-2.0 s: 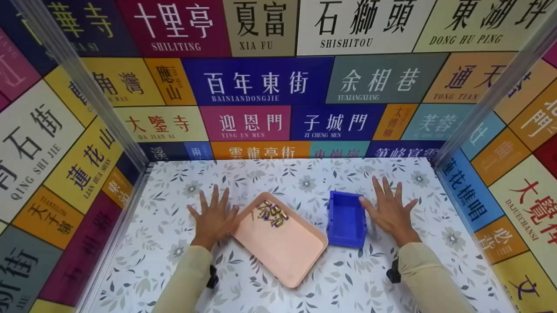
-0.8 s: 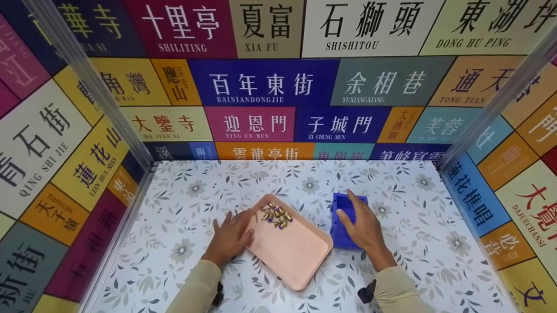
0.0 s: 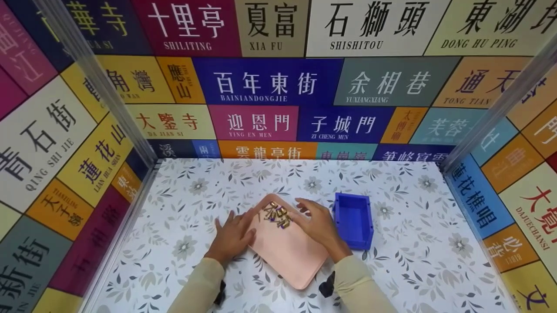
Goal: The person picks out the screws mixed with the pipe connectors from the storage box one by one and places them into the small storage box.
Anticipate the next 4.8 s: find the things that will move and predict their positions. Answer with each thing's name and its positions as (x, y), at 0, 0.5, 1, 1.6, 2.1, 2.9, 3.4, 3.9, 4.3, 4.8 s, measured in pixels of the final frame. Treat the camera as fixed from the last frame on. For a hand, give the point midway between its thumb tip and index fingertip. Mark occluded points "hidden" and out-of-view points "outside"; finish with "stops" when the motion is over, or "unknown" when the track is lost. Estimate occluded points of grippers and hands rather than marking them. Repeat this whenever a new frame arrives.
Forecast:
right hand: (298, 202) (280, 202) (269, 204) (264, 207) (261, 209) (261, 212) stops

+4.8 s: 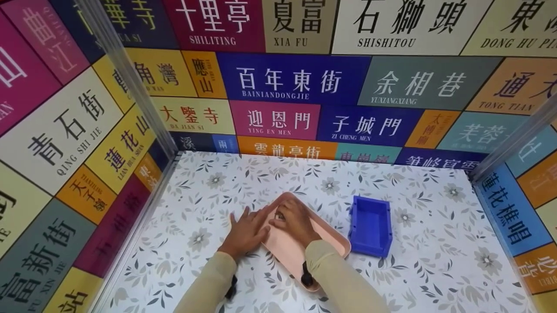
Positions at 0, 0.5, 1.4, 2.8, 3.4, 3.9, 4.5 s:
right hand: (279, 213) (278, 213) (279, 214) (281, 208) (282, 209) (281, 208) (286, 201)

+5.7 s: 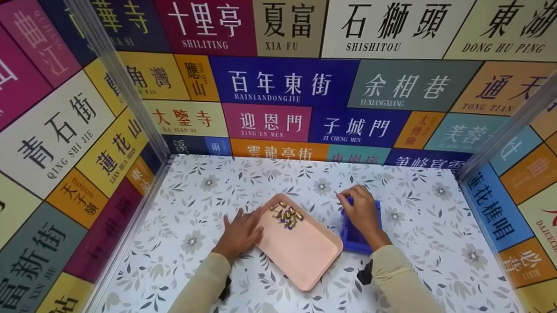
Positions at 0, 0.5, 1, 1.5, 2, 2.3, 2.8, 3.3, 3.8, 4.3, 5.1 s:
small dark screw: (338, 197) (358, 205) (362, 209) (362, 210) (362, 211) hidden hidden hidden hidden hidden hidden
right hand: (344, 191) (364, 200) (369, 204) (370, 206) (369, 205) (370, 205) (366, 205) (358, 203) (344, 200) (326, 198) (296, 202)

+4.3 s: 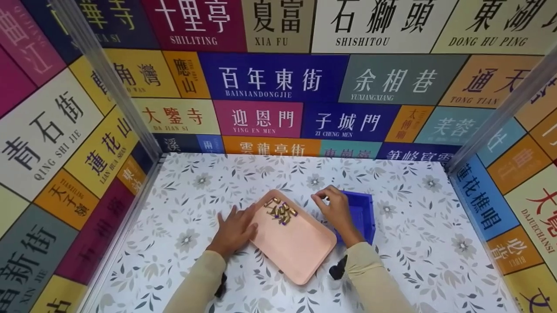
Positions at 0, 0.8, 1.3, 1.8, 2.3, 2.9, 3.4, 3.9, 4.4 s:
right hand: (319, 193) (289, 197) (279, 201) (272, 200) (268, 200) (270, 203) stops

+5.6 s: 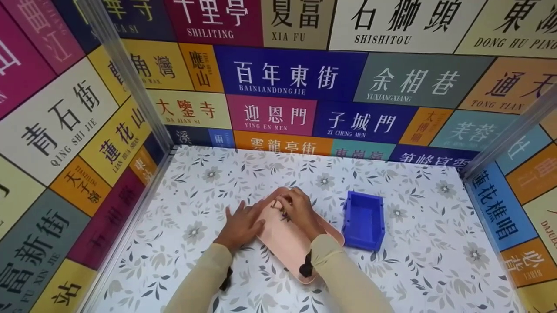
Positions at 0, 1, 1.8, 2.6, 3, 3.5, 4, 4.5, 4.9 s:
small dark screw: (278, 199) (312, 186) (355, 193) (369, 198) (368, 200) (368, 202) (367, 203) hidden hidden
right hand: (285, 195) (318, 182) (361, 187) (375, 192) (375, 193) (375, 194) (375, 194) (375, 194) (369, 194)

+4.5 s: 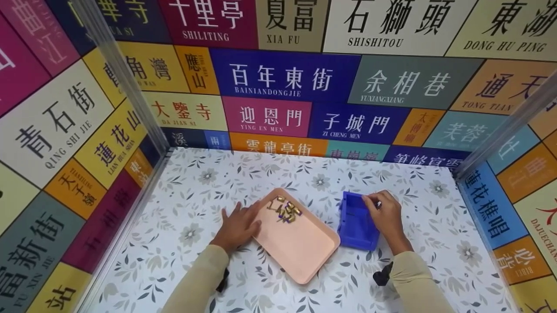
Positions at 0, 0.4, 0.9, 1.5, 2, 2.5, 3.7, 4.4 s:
right hand: (370, 194) (364, 194) (344, 191) (306, 189) (283, 190) (273, 198) (273, 200) (276, 205)

